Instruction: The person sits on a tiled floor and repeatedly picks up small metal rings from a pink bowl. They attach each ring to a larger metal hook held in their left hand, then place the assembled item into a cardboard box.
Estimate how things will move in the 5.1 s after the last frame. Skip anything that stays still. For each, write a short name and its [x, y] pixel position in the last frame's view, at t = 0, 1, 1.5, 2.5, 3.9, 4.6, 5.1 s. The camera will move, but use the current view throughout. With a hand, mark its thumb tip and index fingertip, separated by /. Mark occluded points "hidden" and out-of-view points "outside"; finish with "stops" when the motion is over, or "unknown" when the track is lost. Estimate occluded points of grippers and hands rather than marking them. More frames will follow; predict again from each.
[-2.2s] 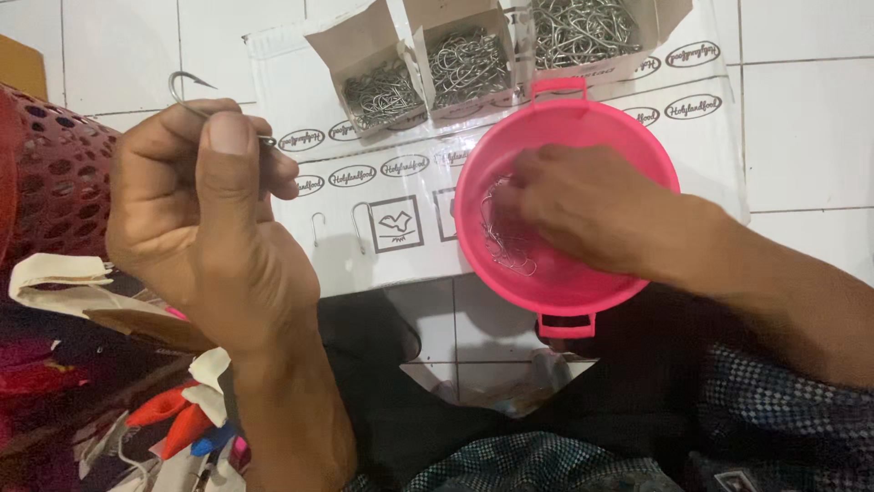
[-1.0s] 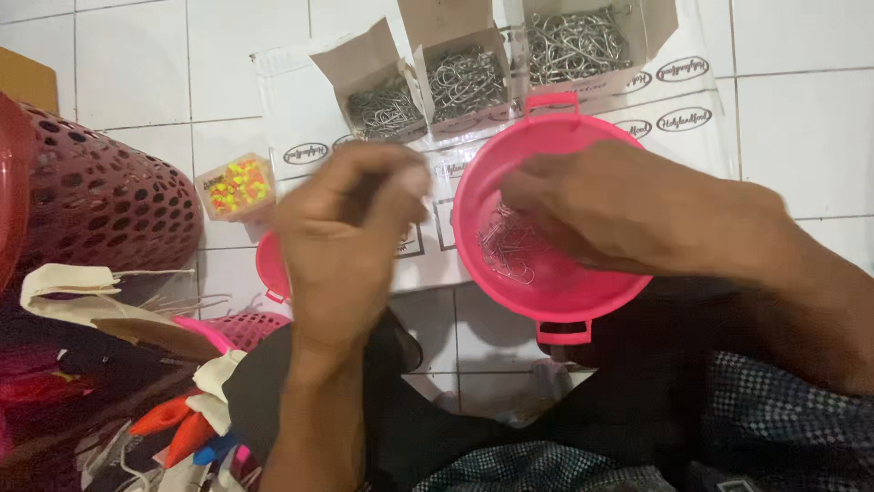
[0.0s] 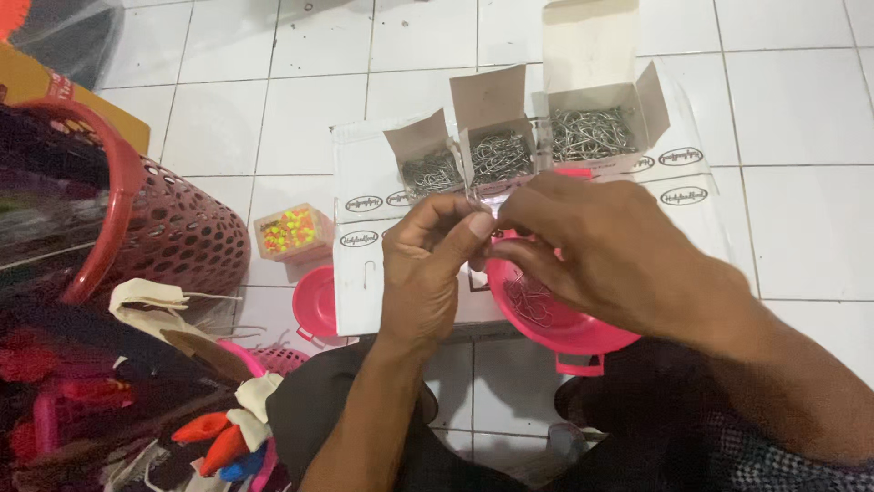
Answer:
large metal fishing hook: [477, 202] [365, 178] [364, 179] [369, 178] [401, 182] [410, 184] [521, 244]
left hand: [485, 220]/[480, 219] [375, 190]/[377, 189] [377, 192]/[378, 190] [388, 191]/[383, 192] [420, 192]/[413, 192] [430, 196]/[420, 197] [523, 256]/[521, 258]
right hand: [499, 249]/[514, 234] [538, 147]/[531, 155] [505, 152]/[524, 169] [558, 262]/[538, 256] [559, 256]/[541, 251] [565, 270]/[527, 273] [568, 268]/[554, 257]

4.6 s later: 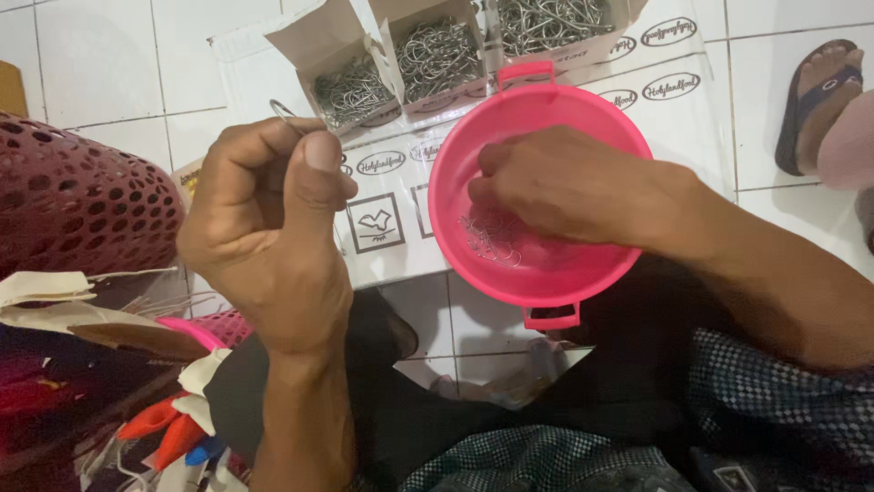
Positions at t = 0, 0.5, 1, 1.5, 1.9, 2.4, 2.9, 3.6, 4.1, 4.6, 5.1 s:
large metal fishing hook: [288, 120] [469, 186] [481, 197] [438, 151] [429, 143] [65, 118] [32, 125] [144, 112] [177, 117] [425, 159] [422, 156]
small metal fishing hook: hidden [491, 197] [495, 208] [453, 174] [443, 186] hidden hidden hidden hidden hidden hidden
left hand: [322, 136]/[311, 138] [472, 204]/[472, 205] [488, 221]/[483, 222] [444, 173]/[446, 170] [430, 163]/[436, 161] [89, 135]/[114, 128] [59, 146]/[88, 137] [178, 127]/[187, 128] [208, 136]/[214, 132] [423, 174]/[425, 181] [420, 173]/[423, 180]
right hand: [534, 201]/[489, 208] [535, 211]/[515, 198] [505, 205]/[506, 189] [465, 204]/[451, 178] [458, 188]/[462, 194] [387, 69]/[423, 107] [361, 55]/[387, 74] [531, 186]/[504, 170] [524, 159]/[524, 157] [510, 188]/[539, 194] [503, 177]/[544, 184]

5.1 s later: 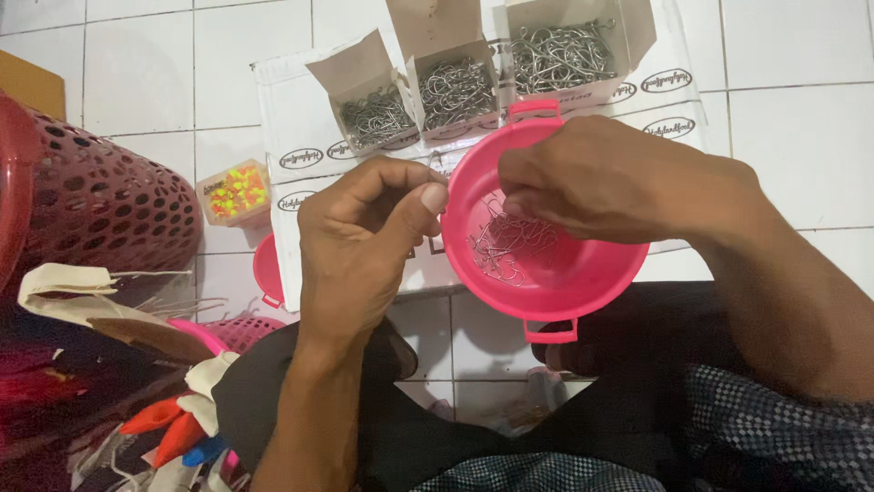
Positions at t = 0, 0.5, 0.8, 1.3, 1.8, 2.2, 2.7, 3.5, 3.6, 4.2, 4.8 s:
large metal fishing hook: [440, 174] [466, 195] [461, 185] [421, 160] [427, 155] [316, 149] [123, 140] [129, 137] [150, 134] [207, 123] [235, 124]
small metal fishing hook: hidden [487, 205] [478, 202] [437, 176] [450, 181] hidden hidden hidden hidden hidden hidden
left hand: [437, 188]/[439, 195] [469, 206]/[472, 208] [467, 202]/[464, 211] [423, 175]/[423, 167] [432, 174]/[433, 166] [395, 163]/[401, 151] [141, 161]/[154, 147] [158, 157]/[166, 151] [180, 154]/[186, 149] [235, 144]/[239, 139] [260, 144]/[260, 140]
right hand: [510, 200]/[547, 208] [502, 205]/[520, 214] [489, 196]/[494, 202] [451, 195]/[463, 221] [467, 186]/[476, 184] [474, 179]/[473, 193] [389, 107]/[395, 104] [460, 165]/[514, 186] [549, 191]/[537, 210] [522, 198]/[492, 206] [529, 193]/[528, 207]

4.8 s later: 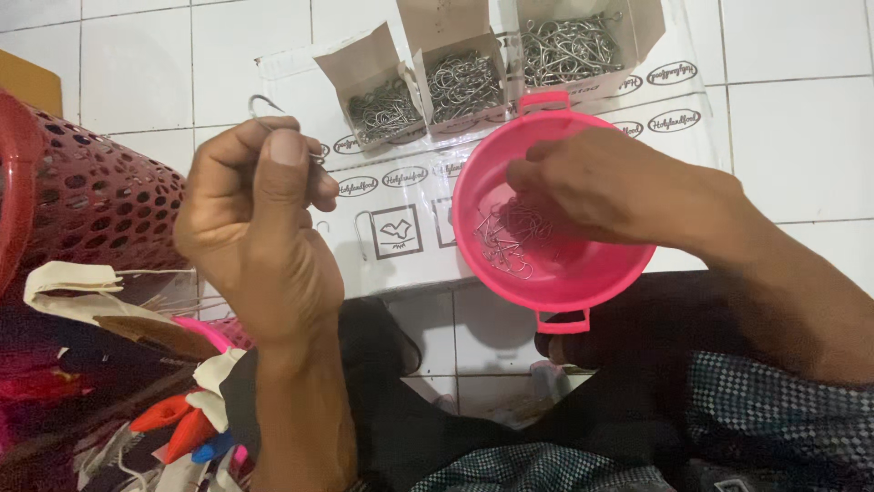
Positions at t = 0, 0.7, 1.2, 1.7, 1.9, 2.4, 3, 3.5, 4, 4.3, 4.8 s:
large metal fishing hook: [259, 116] [500, 187] [493, 185] [468, 162] [472, 160] [470, 155] [114, 127] [107, 138] [208, 121] [208, 126] hidden
small metal fishing hook: hidden [515, 197] [506, 190] [500, 189] [497, 188] [484, 184] hidden hidden hidden hidden hidden
left hand: [285, 136]/[283, 133] [505, 207]/[504, 204] [501, 202]/[499, 210] [473, 187]/[476, 188] [475, 184]/[476, 173] [471, 177]/[474, 172] [139, 144]/[155, 134] [141, 157]/[154, 149] [239, 141]/[242, 132] [235, 148]/[243, 141] [424, 172]/[425, 174]
right hand: [540, 187]/[538, 200] [530, 198]/[535, 199] [547, 204]/[526, 192] [538, 183]/[532, 191] [517, 196]/[514, 190] [499, 191]/[495, 193] [417, 86]/[424, 112] [417, 140]/[471, 154] [575, 219]/[544, 203] [536, 207]/[539, 207] [565, 187]/[597, 213]

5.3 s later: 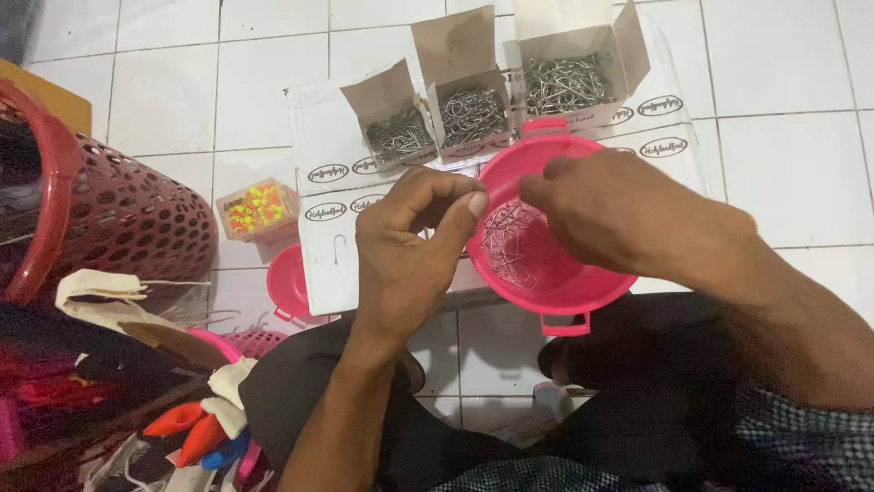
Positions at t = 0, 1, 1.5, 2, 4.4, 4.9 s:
large metal fishing hook: hidden [497, 198] [453, 165] [466, 165] [513, 187] [508, 186]
small metal fishing hook: hidden [507, 212] [475, 203] [483, 190] hidden hidden
left hand: [477, 197]/[482, 203] [503, 214]/[502, 213] [464, 182]/[462, 178] [475, 187]/[471, 177] unknown
right hand: [557, 216]/[545, 206] [518, 217]/[521, 207] [484, 204]/[483, 217] [491, 200]/[484, 199] [528, 204]/[540, 222] [528, 203]/[558, 220]

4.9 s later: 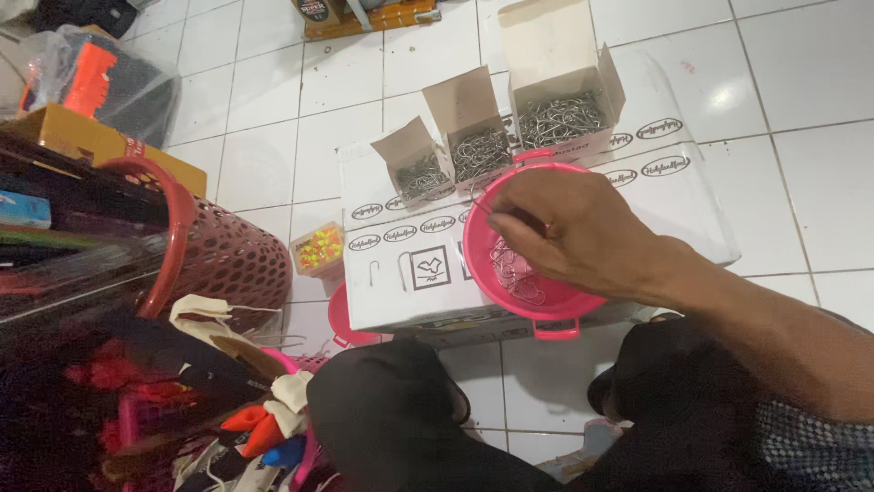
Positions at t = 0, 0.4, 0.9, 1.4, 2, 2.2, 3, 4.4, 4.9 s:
large metal fishing hook: [482, 204] [476, 207] [456, 226] [435, 247] [321, 229] [315, 229] [417, 220] hidden hidden
small metal fishing hook: hidden hidden hidden hidden hidden hidden hidden [511, 229] [495, 237]
right hand: [500, 217]/[527, 229] [493, 218]/[521, 229] [478, 244]/[478, 243] [453, 258]/[461, 264] [422, 166]/[434, 174] [422, 152]/[434, 171] [530, 246]/[528, 250] [516, 214]/[510, 221] [542, 205]/[532, 215]

